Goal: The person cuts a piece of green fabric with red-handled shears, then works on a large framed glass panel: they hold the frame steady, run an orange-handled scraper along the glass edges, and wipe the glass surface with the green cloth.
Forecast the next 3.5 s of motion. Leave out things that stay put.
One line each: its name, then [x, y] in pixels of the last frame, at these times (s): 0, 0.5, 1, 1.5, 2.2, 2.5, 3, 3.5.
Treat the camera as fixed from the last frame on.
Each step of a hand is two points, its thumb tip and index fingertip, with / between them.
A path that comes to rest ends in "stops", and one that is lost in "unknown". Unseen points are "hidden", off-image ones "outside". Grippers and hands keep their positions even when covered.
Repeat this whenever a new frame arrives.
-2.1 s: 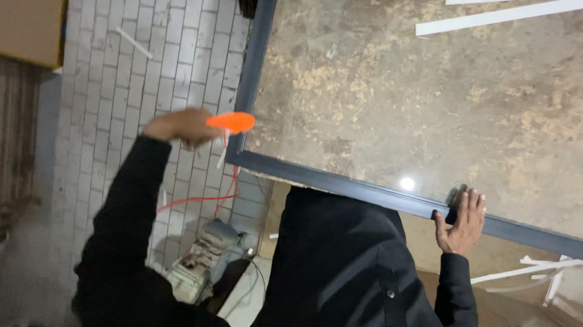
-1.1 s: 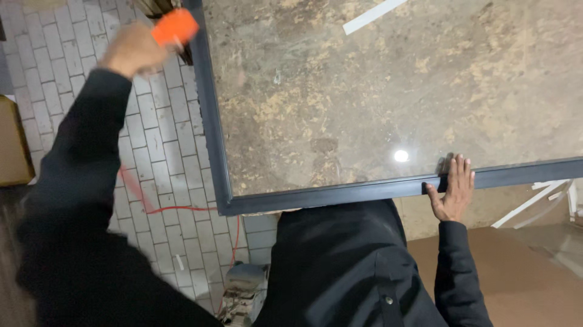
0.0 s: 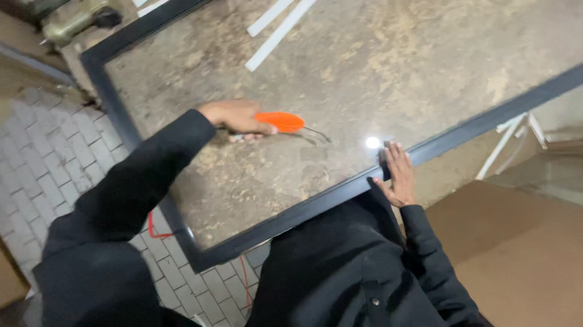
orange-handled air blow gun: [278, 122] [308, 12] outside outside [436, 60] [385, 108] [301, 210] [321, 230]
left hand: [256, 112]/[255, 111] [321, 13]/[312, 19] outside outside [494, 26]/[460, 42] [401, 96]/[372, 103] [295, 220]/[286, 236] [330, 244]/[312, 241]
right hand: [372, 178]/[386, 147] [453, 147]/[472, 113] [504, 113]/[532, 81] [510, 107]/[543, 76] [510, 108]/[550, 76] [523, 105]/[559, 72] [420, 147]/[422, 109] [345, 228]/[322, 208]

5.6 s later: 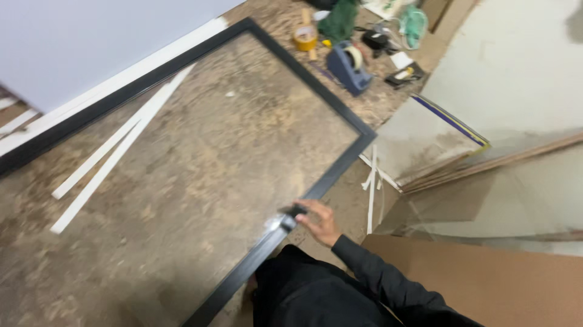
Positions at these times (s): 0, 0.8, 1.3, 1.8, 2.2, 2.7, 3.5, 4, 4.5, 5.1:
green cloth: [340, 20] [355, 5] [345, 14] [416, 64] outside outside outside outside outside outside
right hand: [299, 216]/[298, 202] [332, 35]/[328, 18] [329, 22]/[328, 20] [365, 66]/[360, 61] [329, 294]/[317, 292] [308, 271]/[292, 271] [249, 235]/[237, 226] [247, 245]/[244, 230] [278, 210]/[312, 195] [285, 211]/[308, 193]

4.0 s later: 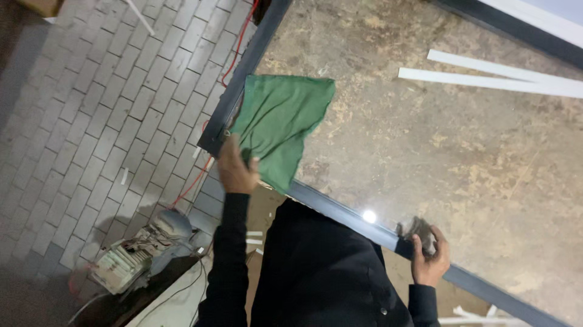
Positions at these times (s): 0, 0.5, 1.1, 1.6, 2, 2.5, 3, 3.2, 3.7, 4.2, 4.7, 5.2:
green cloth: [278, 125] [263, 139] [254, 138] [299, 52] [306, 34] [315, 0] [399, 41] [536, 108] outside [264, 43] outside [417, 53]
left hand: [258, 157]/[234, 134] [271, 148]/[250, 125] [269, 141]/[246, 118] [318, 53]/[300, 26] [326, 33]/[306, 5] outside [429, 49]/[408, 18] [575, 129]/[572, 93] outside [287, 22]/outside outside [419, 59]/[427, 37]
right hand: [416, 238]/[432, 230] [462, 259]/[498, 298] [466, 269]/[506, 296] [466, 270]/[504, 299] [460, 273]/[497, 297] [461, 282]/[504, 319] [487, 303]/outside [457, 299]/outside [440, 293]/outside [472, 308]/outside [447, 296]/outside [479, 310]/outside

